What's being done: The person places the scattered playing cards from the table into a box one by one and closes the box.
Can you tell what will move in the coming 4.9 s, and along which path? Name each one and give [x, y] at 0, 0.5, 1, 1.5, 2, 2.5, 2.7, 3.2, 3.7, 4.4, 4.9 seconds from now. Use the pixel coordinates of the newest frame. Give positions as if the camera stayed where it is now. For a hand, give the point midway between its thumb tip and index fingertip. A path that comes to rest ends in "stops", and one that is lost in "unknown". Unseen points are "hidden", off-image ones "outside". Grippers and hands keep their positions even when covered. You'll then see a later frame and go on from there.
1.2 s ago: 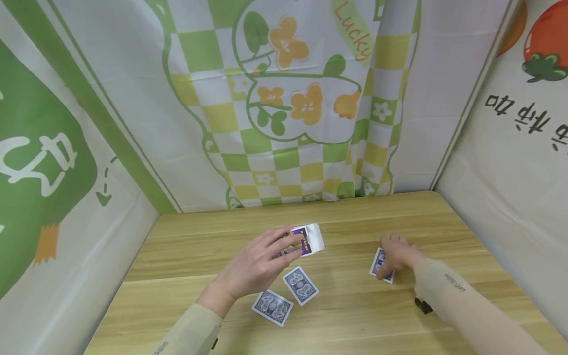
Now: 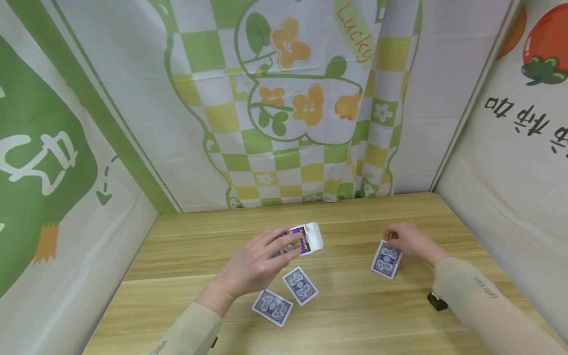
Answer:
blue-backed playing card: [387, 259] [384, 252] [372, 240] [354, 230] [341, 231] [338, 237] [337, 238] [334, 239] [328, 239] [321, 241] [317, 241]
right hand: [376, 242] [378, 237] [374, 228] [363, 222] [352, 226] [349, 230] [347, 232] [343, 231] [337, 231] [331, 236] [327, 238]

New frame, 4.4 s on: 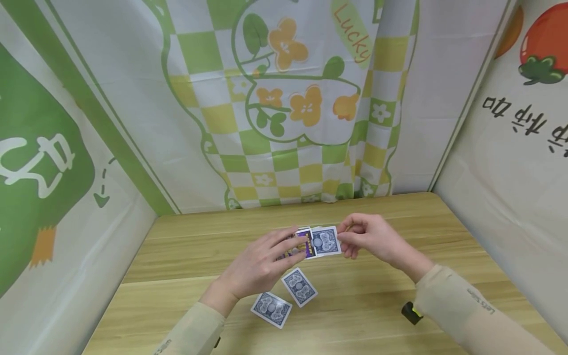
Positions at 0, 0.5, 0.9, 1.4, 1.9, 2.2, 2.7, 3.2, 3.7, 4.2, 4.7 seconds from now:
purple playing card box: [296, 246] [298, 246] [298, 246] [298, 246] [300, 247] [301, 248] [302, 248] [298, 245] [300, 235] [310, 232] [315, 236]
blue-backed playing card: [319, 242] [315, 242] [314, 243] [310, 244] [310, 245] [309, 246] [306, 247] hidden hidden hidden hidden
left hand: [292, 256] [292, 256] [292, 257] [292, 257] [294, 257] [294, 258] [294, 257] [292, 256] [292, 248] [305, 248] [305, 244]
right hand: [330, 237] [326, 239] [324, 239] [320, 243] [318, 244] [317, 246] [313, 248] [319, 245] [318, 243] [313, 237] [319, 230]

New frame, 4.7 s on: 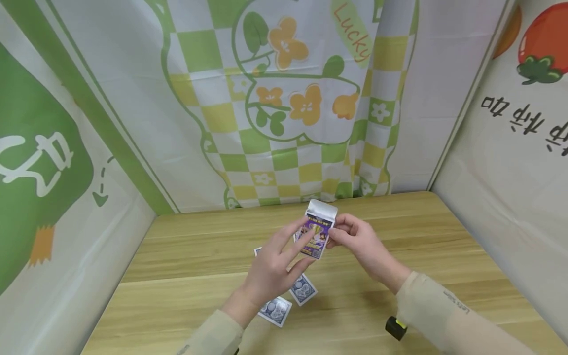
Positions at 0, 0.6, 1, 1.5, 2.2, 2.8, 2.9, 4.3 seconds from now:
purple playing card box: [315, 235] [317, 246] [318, 248] [312, 233] [312, 229] [319, 226] [321, 225] [335, 233]
left hand: [305, 242] [294, 226] [296, 237] [289, 232] [293, 228] [288, 235] [284, 239] [258, 301]
right hand: [319, 229] [316, 230] [315, 230] [311, 227] [302, 237] [313, 234] [316, 234] [328, 241]

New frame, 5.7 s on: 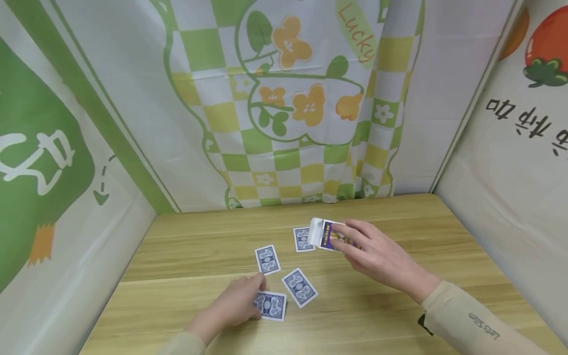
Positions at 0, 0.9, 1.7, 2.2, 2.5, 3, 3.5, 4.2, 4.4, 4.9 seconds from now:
purple playing card box: [337, 237] [337, 238] [335, 240] [335, 242] [335, 241] [334, 242] [335, 246] stops
blue-backed playing card: [269, 306] [266, 263] [280, 229] [291, 233] [293, 237] [295, 242] [295, 246] [295, 247] [298, 247] [305, 247]
left hand: [256, 302] [248, 259] [258, 227] [268, 228] [272, 231] [273, 235] [273, 238] [274, 238] [276, 237] [282, 240]
right hand: [331, 245] [332, 247] [328, 249] [328, 250] [328, 250] [328, 251] [327, 253] [325, 257] stops

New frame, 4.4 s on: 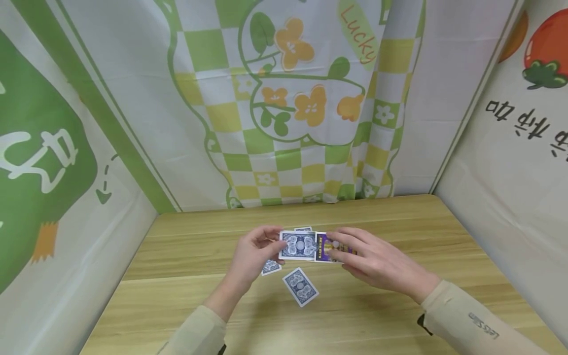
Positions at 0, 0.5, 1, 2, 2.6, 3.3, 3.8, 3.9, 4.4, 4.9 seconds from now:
blue-backed playing card: [300, 246] [307, 245] [312, 245] hidden hidden hidden hidden hidden hidden hidden
left hand: [278, 237] [284, 239] [292, 246] [300, 254] [290, 251] [297, 281] [296, 290] [295, 290] [290, 289] [283, 290]

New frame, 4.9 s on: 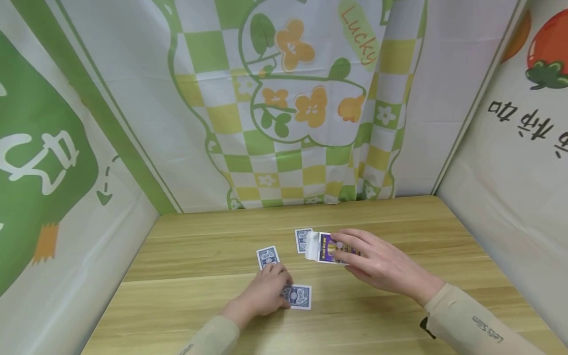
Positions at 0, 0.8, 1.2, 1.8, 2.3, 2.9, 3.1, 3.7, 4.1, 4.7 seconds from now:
blue-backed playing card: [294, 297] [290, 296] [289, 298] [288, 300] [288, 297] [285, 299] [285, 295] [279, 276] [278, 253] [282, 239]
left hand: [283, 292] [281, 290] [278, 296] [275, 296] [276, 293] [274, 295] [273, 290] [270, 268] [262, 248] [264, 236]

